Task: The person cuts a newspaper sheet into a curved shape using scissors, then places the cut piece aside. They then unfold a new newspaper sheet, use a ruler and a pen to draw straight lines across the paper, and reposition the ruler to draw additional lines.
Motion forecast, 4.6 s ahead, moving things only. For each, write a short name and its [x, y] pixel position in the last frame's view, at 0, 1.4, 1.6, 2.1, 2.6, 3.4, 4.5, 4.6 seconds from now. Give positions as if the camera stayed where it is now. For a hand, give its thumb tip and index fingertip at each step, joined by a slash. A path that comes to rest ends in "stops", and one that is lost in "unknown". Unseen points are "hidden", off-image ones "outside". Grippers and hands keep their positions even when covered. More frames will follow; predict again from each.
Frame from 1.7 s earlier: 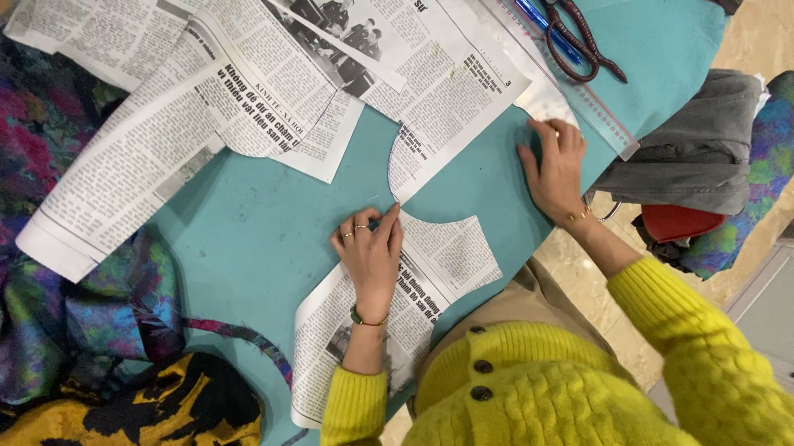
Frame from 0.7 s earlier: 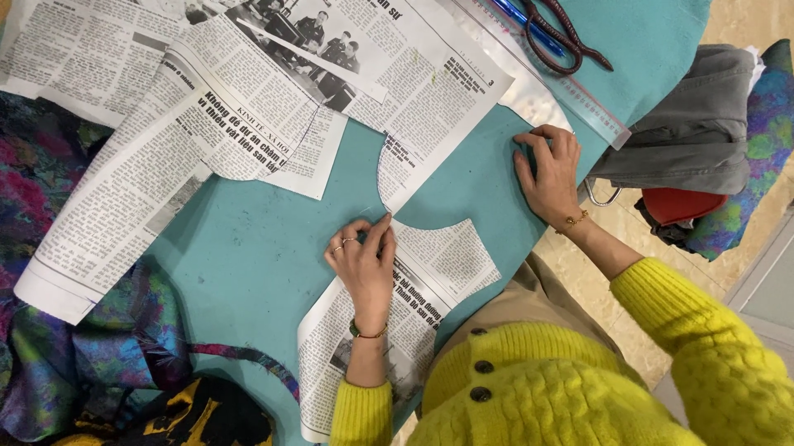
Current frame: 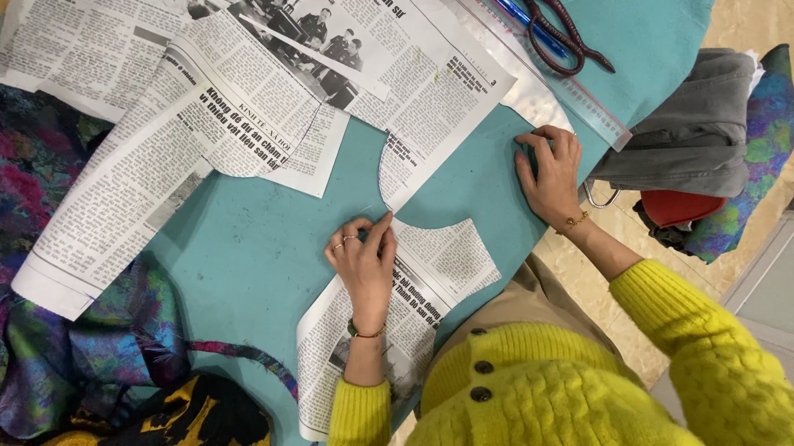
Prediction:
right hand: [520, 151]/[518, 139] [460, 185]/[448, 153] stops

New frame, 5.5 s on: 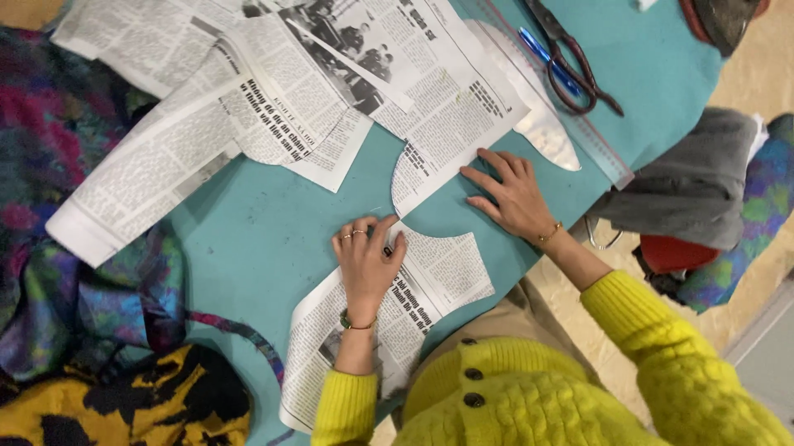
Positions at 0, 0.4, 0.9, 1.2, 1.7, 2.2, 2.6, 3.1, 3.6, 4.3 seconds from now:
cut newspaper bodice pattern piece: [385, 316] [380, 324] [402, 311] [425, 257] outside outside stops
irregular newspaper offcuts: [283, 118] [283, 118] [283, 118] [283, 118] [283, 118] [300, 152] [359, 227] [353, 256] [383, 274] [300, 372]
left hand: [397, 231]/[393, 220] [395, 236]/[377, 229] [399, 263]/[388, 264] [407, 218]/[384, 203] [219, 204]/[180, 220] [253, 260]/[238, 258] [350, 366]/[337, 352] [322, 411]/[315, 403] [338, 416]/[332, 380] outside
right hand: [466, 200]/[460, 168] [473, 201]/[463, 173] [462, 248]/[444, 210] [471, 176]/[460, 139] outside [390, 119]/[386, 82] [414, 137]/[421, 129] [447, 62]/[456, 55] [445, 90]/[453, 84] [461, 127]/[463, 116]

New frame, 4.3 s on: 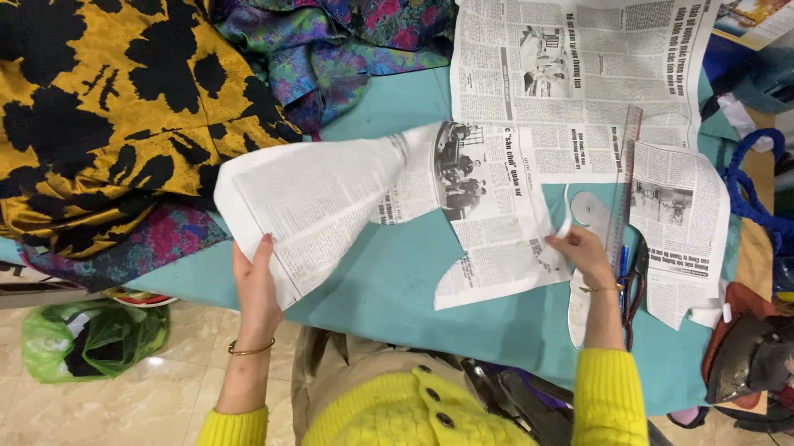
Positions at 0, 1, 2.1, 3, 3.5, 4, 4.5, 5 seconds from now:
irregular newspaper offcuts: [391, 198] [401, 251] [381, 289] [314, 388] [139, 410] outside outside outside
left hand: [269, 238]/[258, 224] [314, 251]/[342, 254] [348, 270]/[361, 266] [268, 376]/[282, 369] [65, 384]/[70, 357] [117, 390]/[134, 380] [114, 389]/[127, 388] [118, 400]/[119, 406]
right hand: [550, 241]/[557, 239] [326, 321]/[342, 312] [393, 305]/[397, 266] [361, 286]/[355, 281] [219, 324]/[235, 337] [178, 342]/[195, 355] [138, 355]/[125, 381] [150, 380]/[175, 373]

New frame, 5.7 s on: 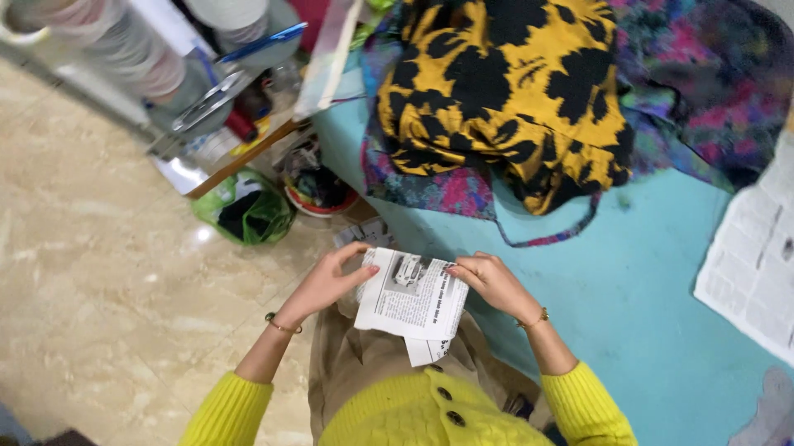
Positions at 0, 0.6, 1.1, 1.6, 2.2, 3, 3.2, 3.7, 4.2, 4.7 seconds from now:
irregular newspaper offcuts: [412, 300] [383, 249] [343, 267] [304, 193] hidden hidden hidden hidden hidden hidden
full newspaper sheet: [753, 254] [753, 254] [753, 254] [753, 254] [753, 254] [753, 254] [753, 254] [753, 254] outside outside
yellow and black floral garment: [506, 97] [506, 97] [506, 97] [506, 97] [506, 97] [516, 93] [494, 80] [458, 17] [458, 29] [458, 29]
purple and teal floral garment: [701, 93] [701, 93] [701, 93] [701, 93] [701, 93] [701, 93] [701, 93] [701, 93] [740, 50] [645, 28]
left hand: [376, 272]/[378, 255] [357, 243]/[359, 233] [321, 276]/[320, 279] [297, 209]/[297, 220] [396, 256]/[386, 249] [557, 181]/[577, 174] [552, 149]/[573, 145] [536, 62]/[553, 56] [647, 176]/[674, 149] [607, 82]/[615, 73]
right hand: [449, 270]/[467, 284] [528, 277]/[531, 267] [527, 283]/[535, 273] [527, 284]/[533, 274] [521, 279]/[528, 270] [691, 356]/[717, 350] [693, 314]/[722, 307] [699, 291]/[723, 285] [700, 290]/[720, 277] [732, 284]/[742, 266]

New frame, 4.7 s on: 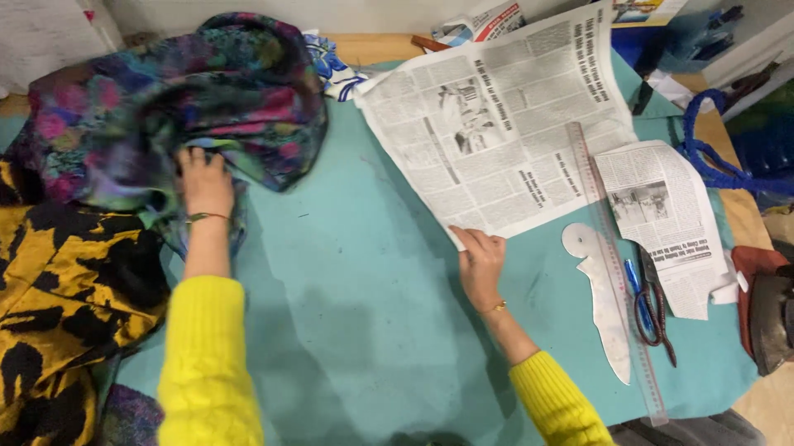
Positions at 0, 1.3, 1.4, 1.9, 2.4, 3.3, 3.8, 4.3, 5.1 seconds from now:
full newspaper sheet: [494, 130] [359, 305] [364, 316] [374, 294] [427, 274] [434, 309] [438, 318] [438, 318] [436, 276]
clear ruler with red markings: [617, 266] [604, 264] [605, 265] [609, 271] [609, 271] [595, 231] [689, 291] [472, 406] [438, 391]
purple and teal floral garment: [180, 124] [226, 240] stops
left hand: [228, 169]/[224, 157] [197, 415]/[174, 407] [187, 426]/[163, 419] [225, 416]/[218, 426] [239, 348]/[231, 351] [297, 421]/[286, 415] [274, 441]/[254, 433] [400, 426]/[384, 394] [357, 440]/[331, 428]
right hand: [461, 244]/[447, 231] [595, 255]/[608, 253] [593, 257]/[605, 252] [534, 289]/[542, 275] [583, 308]/[581, 307] [619, 327]/[645, 326] [671, 338]/[667, 355] [406, 406]/[396, 408] [581, 268]/[598, 264]

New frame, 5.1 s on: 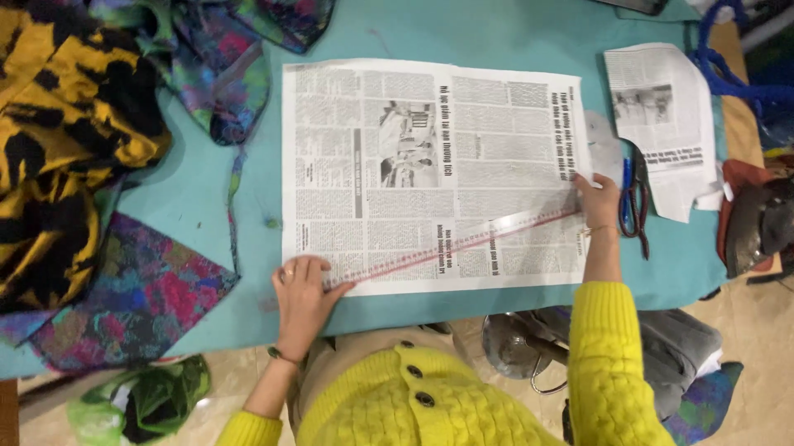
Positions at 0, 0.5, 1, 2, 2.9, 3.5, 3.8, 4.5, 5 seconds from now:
full newspaper sheet: [434, 177] [443, 156] [422, 157] stops
clear ruler with red markings: [428, 251] [416, 232] [411, 237] [380, 260] [361, 269] stops
left hand: [350, 288]/[326, 273] [362, 270]/[349, 249] [374, 279]/[363, 247] [365, 298]/[366, 281] [361, 300]/[364, 291] stops
right hand: [577, 173]/[594, 172] [588, 128]/[604, 142] [426, 237]/[435, 217] [383, 268]/[389, 245] [359, 278]/[365, 255] [356, 279]/[355, 258] stops

